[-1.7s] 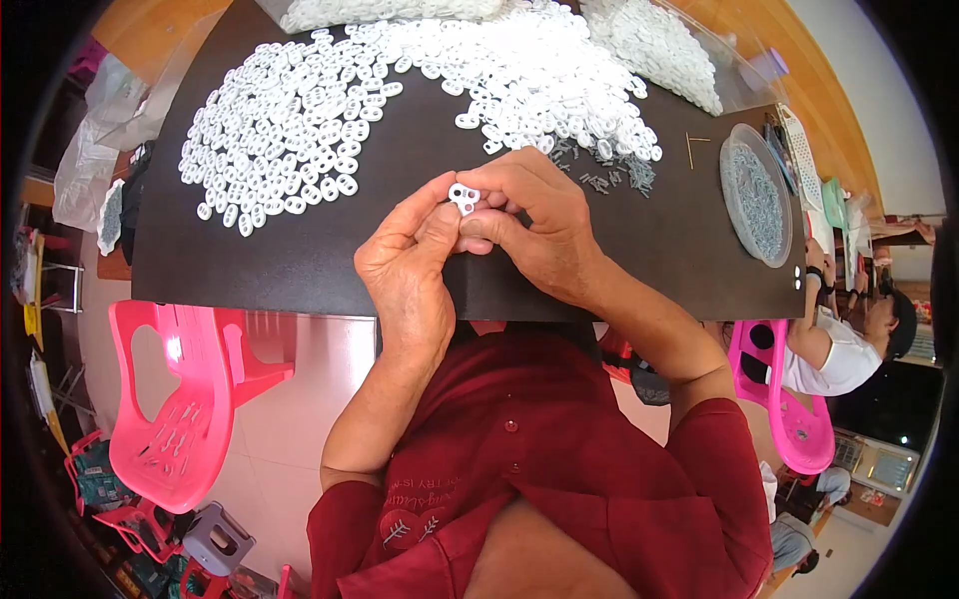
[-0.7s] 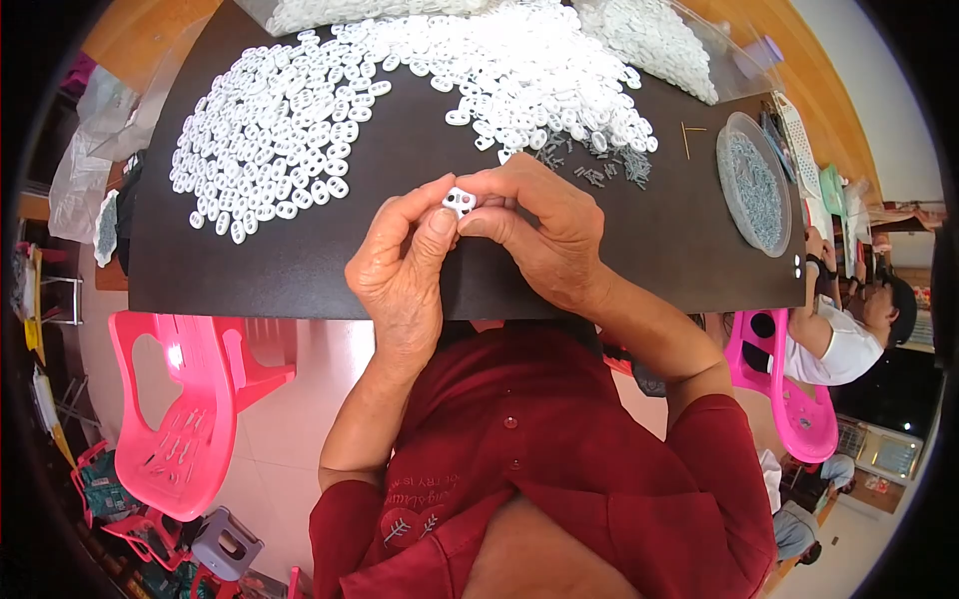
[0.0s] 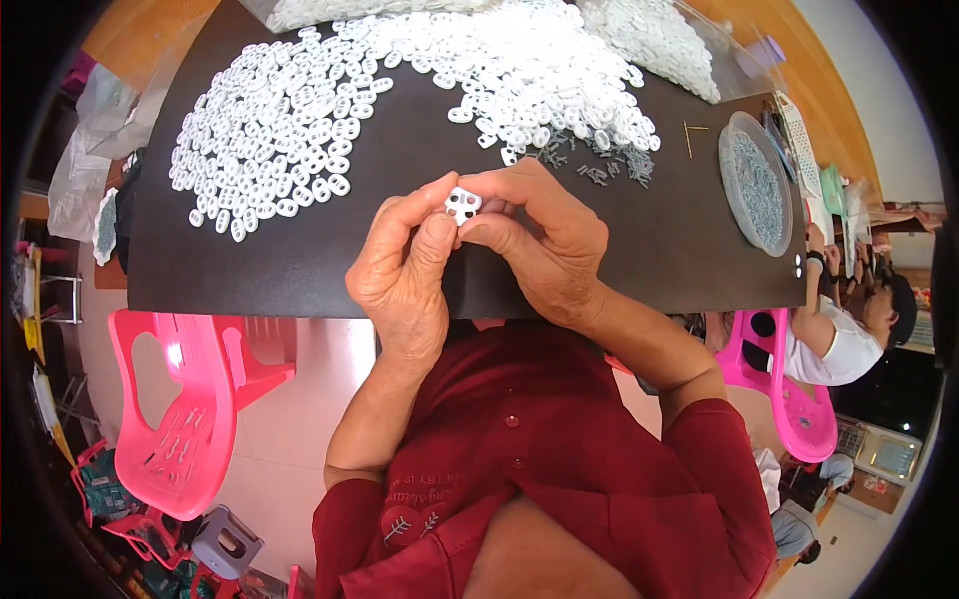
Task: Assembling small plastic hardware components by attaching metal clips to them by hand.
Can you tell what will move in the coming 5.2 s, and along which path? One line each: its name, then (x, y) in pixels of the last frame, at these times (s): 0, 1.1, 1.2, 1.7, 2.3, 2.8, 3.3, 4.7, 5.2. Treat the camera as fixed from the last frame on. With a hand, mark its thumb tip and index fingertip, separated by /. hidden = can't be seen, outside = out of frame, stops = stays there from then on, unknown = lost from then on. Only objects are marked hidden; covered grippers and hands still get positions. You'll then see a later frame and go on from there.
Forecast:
white plastic cord lock: (463, 205) (457, 202) (455, 204) (454, 215) (456, 223) (645, 75) hidden hidden hidden
small white plastic plunger: hidden hidden hidden (497, 179) (497, 179) (497, 179) (502, 173) hidden (490, 216)
left hand: (447, 215)/(443, 180) (446, 214)/(441, 181) (443, 215)/(439, 182) (435, 222)/(438, 194) (433, 226)/(441, 205) (449, 204)/(440, 182) (490, 182)/(487, 168) (502, 222)/(504, 220) (481, 210)/(484, 209)
right hand: (473, 223)/(469, 184) (466, 222)/(462, 181) (464, 222)/(463, 183) (458, 224)/(462, 195) (458, 225)/(465, 204) (655, 85)/(660, 68) (724, 4)/outside (519, 234)/(513, 217) (542, 161)/(532, 152)

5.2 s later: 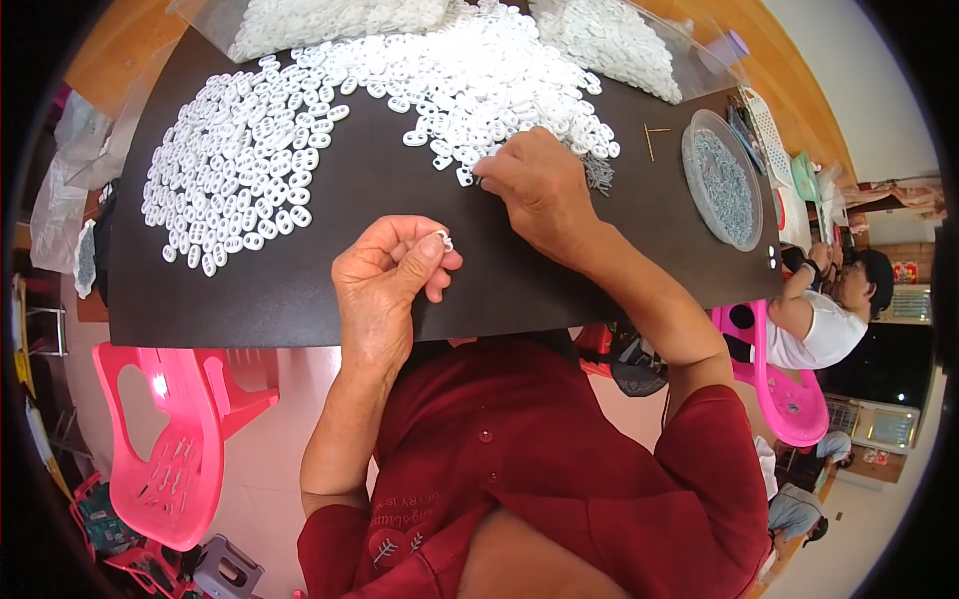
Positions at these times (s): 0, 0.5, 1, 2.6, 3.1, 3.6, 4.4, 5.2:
small white plastic plunger: (445, 240) (443, 237) (441, 236) (437, 230) (427, 219) (418, 207) (354, 225) (414, 243)
right hand: (498, 178)/(487, 170) (492, 178)/(487, 178) (493, 173)/(495, 175) (492, 170)/(475, 138) (488, 166)/(471, 146) (490, 199)/(480, 192) (419, 263)/(417, 261) (441, 235)/(435, 212)

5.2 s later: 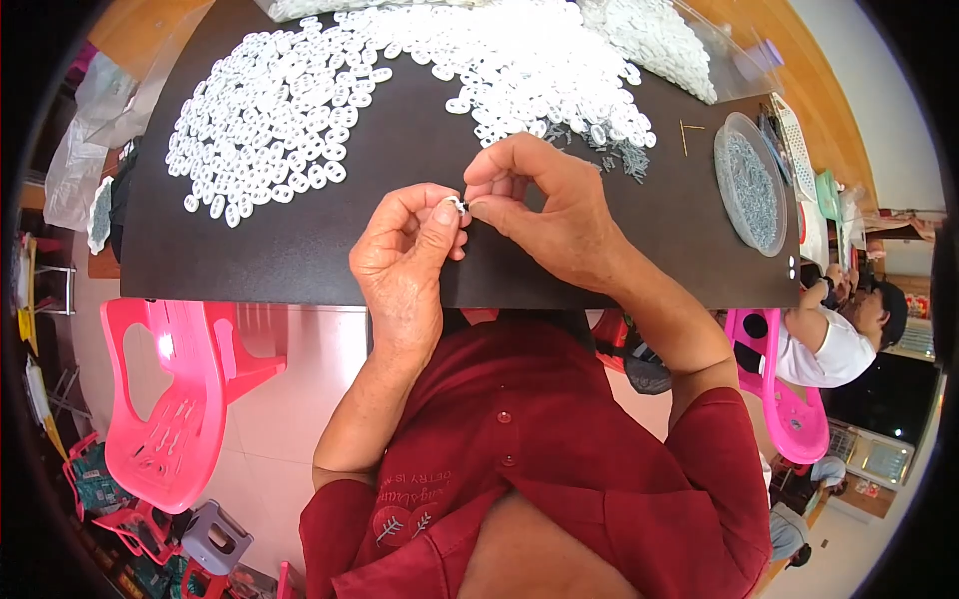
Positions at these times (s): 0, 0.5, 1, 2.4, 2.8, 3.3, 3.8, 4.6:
small white plastic plunger: (456, 204) (455, 210) (449, 205) (447, 196) (440, 197) (434, 193) (432, 194) (444, 200)
white oval two-hole shell: (458, 105) (458, 105) (458, 105) (453, 113) (471, 142) (458, 181) stops
tiny metal spring: (468, 204) (464, 210) (459, 205) (462, 195) (452, 192) (441, 181) (438, 182) (449, 191)
left hand: (448, 201)/(452, 194) (452, 210)/(454, 208) (445, 202)/(451, 197) (442, 195)/(446, 190) (434, 195)/(442, 183) (423, 192)/(430, 181) (416, 188)/(427, 180) (433, 195)/(438, 185)
right hand: (481, 201)/(477, 176) (473, 210)/(472, 187) (473, 203)/(470, 182) (470, 108)/(463, 107) (478, 148)/(463, 127) (469, 176)/(456, 161) (460, 186)/(451, 183) (465, 178)/(453, 175)

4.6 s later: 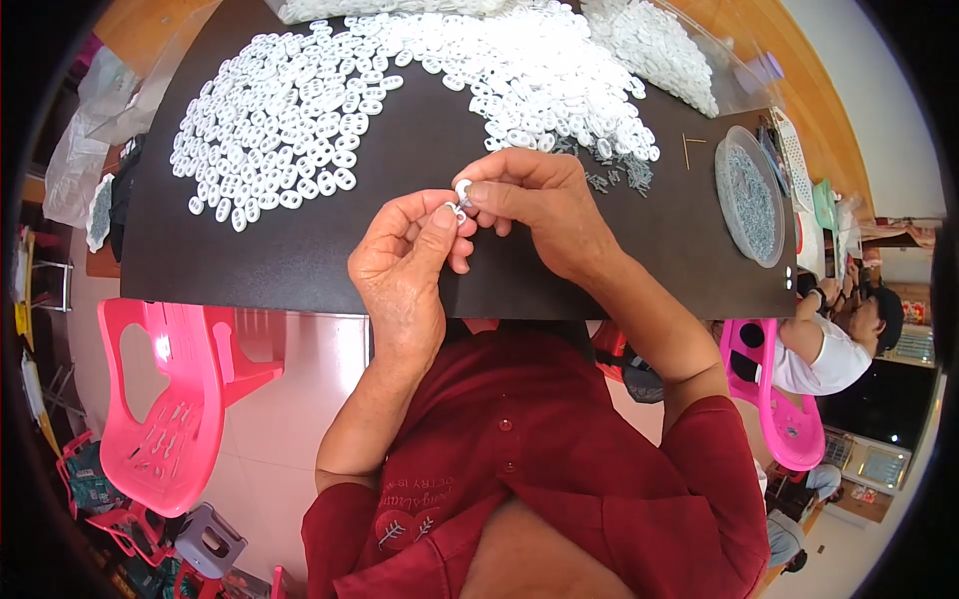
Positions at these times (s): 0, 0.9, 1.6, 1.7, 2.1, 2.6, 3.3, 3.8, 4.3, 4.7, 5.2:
white oval two-hole shell: (463, 192) (456, 191) (452, 200) (453, 199) (449, 199) (453, 200) (449, 202) (451, 199) (445, 199) (444, 208) (438, 213)
left hand: (443, 206)/(449, 196) (440, 212)/(434, 192) (442, 211)/(437, 181) (443, 212)/(440, 179) (437, 207)/(435, 179) (435, 210)/(439, 188) (433, 209)/(434, 186) (439, 208)/(437, 180) (440, 215)/(429, 182) (436, 215)/(427, 191) (426, 221)/(425, 198)
right hand: (476, 190)/(463, 186) (470, 189)/(457, 179) (468, 203)/(454, 189) (467, 204)/(454, 187) (463, 220)/(447, 182) (470, 215)/(454, 178) (464, 220)/(456, 184) (463, 216)/(458, 182) (456, 227)/(456, 191) (456, 221)/(447, 186) (449, 226)/(446, 191)

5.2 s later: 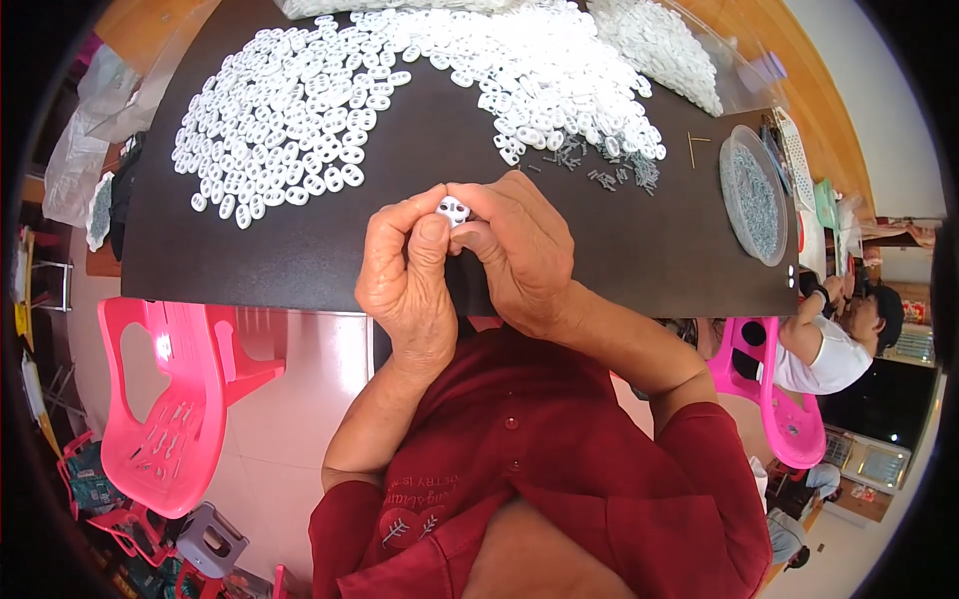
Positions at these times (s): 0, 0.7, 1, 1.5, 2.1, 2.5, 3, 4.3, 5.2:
left hand: (440, 217)/(438, 194) (434, 222)/(440, 205) (434, 219)/(443, 204) (425, 219)/(432, 202) (425, 225)/(437, 200) (424, 232)/(438, 213) (429, 211)/(441, 204) (478, 169)/(498, 160) (478, 183)/(480, 175)
right hand: (462, 222)/(460, 187) (465, 226)/(464, 195) (468, 222)/(469, 195) (462, 228)/(463, 197) (453, 225)/(462, 199) (453, 227)/(464, 207) (460, 212)/(462, 195) (620, 106)/(618, 92) (554, 172)/(554, 161)

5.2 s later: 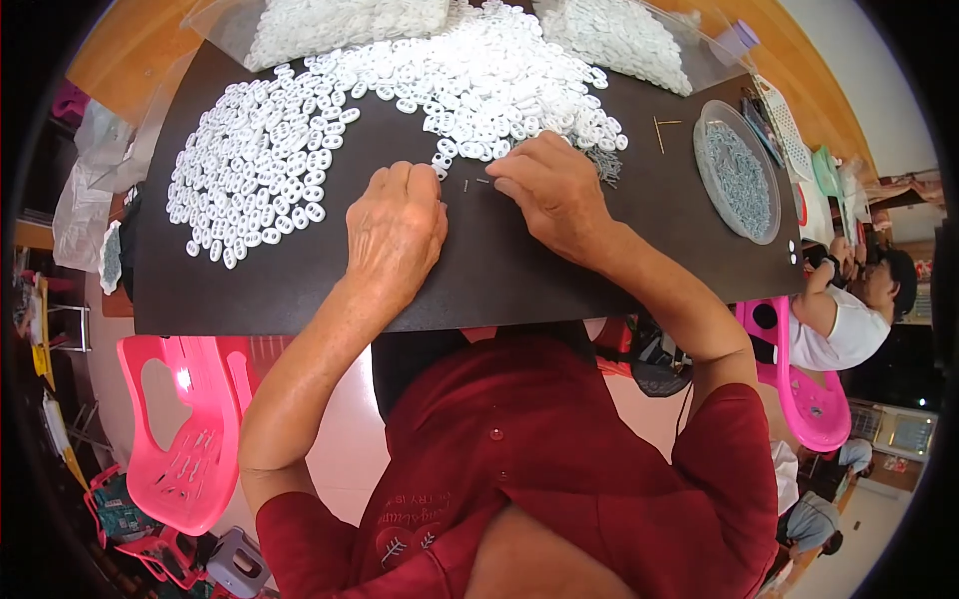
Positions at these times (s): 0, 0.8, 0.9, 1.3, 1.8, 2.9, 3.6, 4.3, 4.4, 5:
small white plastic plunger: hidden (416, 214) (418, 216) (420, 221) (427, 225) (449, 243) (468, 246) (437, 241) (436, 242) (445, 247)
tiny metal spring: (484, 181) (459, 202) (453, 210) (436, 219) (438, 225) hidden (469, 232) (446, 227) (446, 229) (457, 235)
left hand: (431, 203)/(429, 196) (430, 215)/(428, 200) (428, 216)/(424, 201) (428, 223)/(427, 214) (433, 230)/(432, 225) (450, 246)/(448, 231) (469, 243)/(469, 234) (440, 244)/(440, 230) (438, 244)/(438, 231) (449, 249)/(448, 235)
right hand: (504, 181)/(500, 170) (475, 200)/(477, 192) (467, 208)/(469, 196) (448, 222)/(449, 206) (451, 223)/(450, 210) (461, 225)/(458, 208) (480, 233)/(475, 227) (479, 149)/(468, 135) (467, 141)/(459, 131) (454, 152)/(443, 143)

